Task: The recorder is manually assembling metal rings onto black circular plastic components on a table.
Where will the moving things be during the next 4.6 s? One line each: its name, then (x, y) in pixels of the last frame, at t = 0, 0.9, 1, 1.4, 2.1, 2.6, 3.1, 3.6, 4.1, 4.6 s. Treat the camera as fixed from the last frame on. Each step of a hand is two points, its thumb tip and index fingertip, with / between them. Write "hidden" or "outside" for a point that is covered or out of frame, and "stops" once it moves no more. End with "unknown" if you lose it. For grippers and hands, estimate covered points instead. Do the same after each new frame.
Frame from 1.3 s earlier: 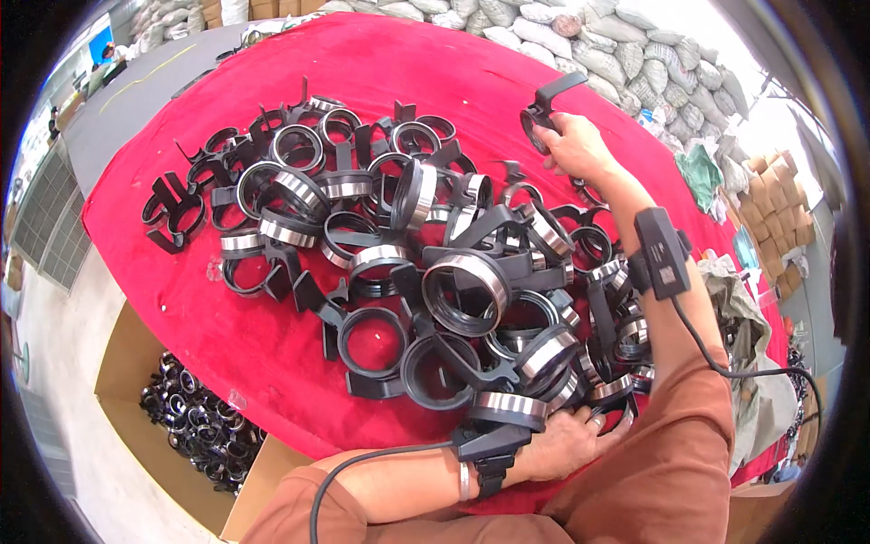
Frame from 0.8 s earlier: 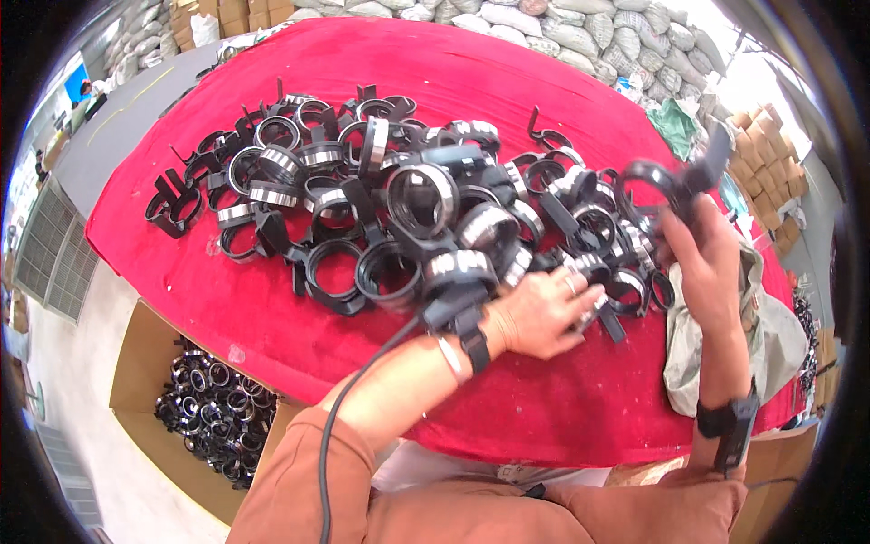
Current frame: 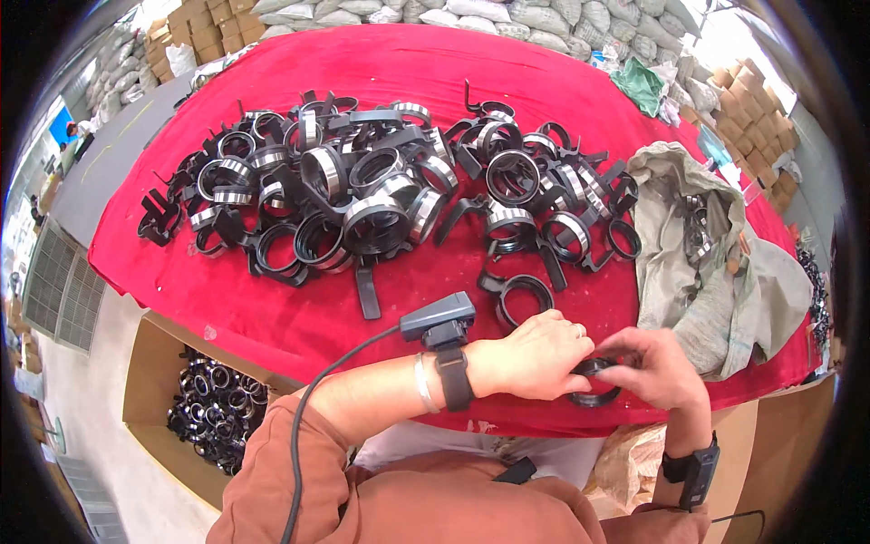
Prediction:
black plastic ring with handle: (593, 381) (582, 372) (603, 364) (600, 340) (572, 250) (583, 280) (576, 263) (577, 264) (594, 313) (596, 321)
silver metal ring: hidden hidden hidden (704, 239) (632, 324) (604, 338) (593, 327) (598, 324) (631, 330) (606, 323)
left hand: (581, 389)/(584, 355) (577, 388)/(573, 360) (579, 387)/(571, 358) (578, 363)/(573, 338) (581, 303)/(572, 279) (586, 324)/(587, 309) (578, 316)/(579, 302) (582, 328)/(581, 310) (574, 290)/(595, 287) (580, 303)/(594, 284)
right hand: (607, 369)/(605, 348) (512, 92)/(515, 90) (590, 117)/(594, 113) (700, 241)/(711, 249) (667, 327)/(660, 297) (576, 381)/(579, 381) (594, 390)/(597, 374) (591, 353)/(623, 300) (630, 362)/(662, 295) (606, 359)/(630, 294)

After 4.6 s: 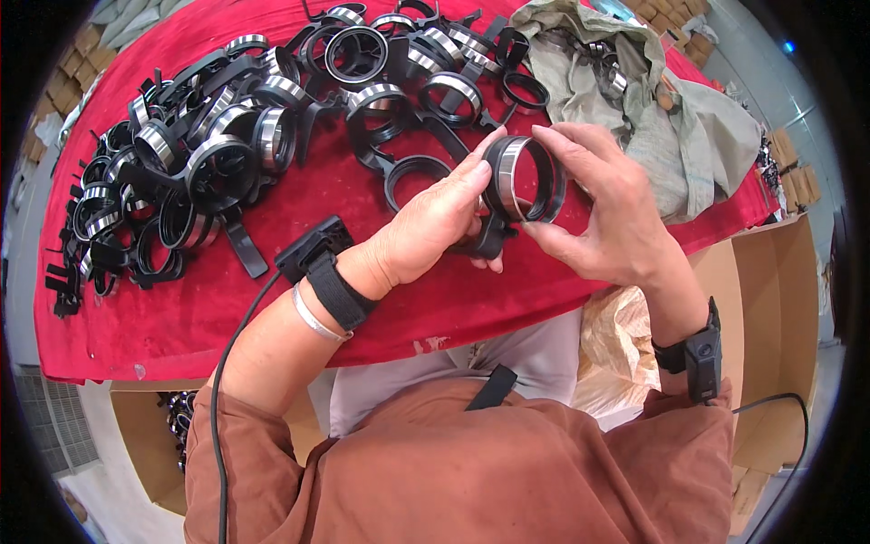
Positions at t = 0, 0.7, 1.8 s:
black plastic ring with handle: (416, 186) (416, 186) (371, 183)
left hand: (484, 163)/(499, 141) (487, 154)/(511, 167) (315, 277)/(209, 210)
right hand: (544, 222)/(545, 133) (567, 153)/(548, 164) (385, 120)/(439, 103)

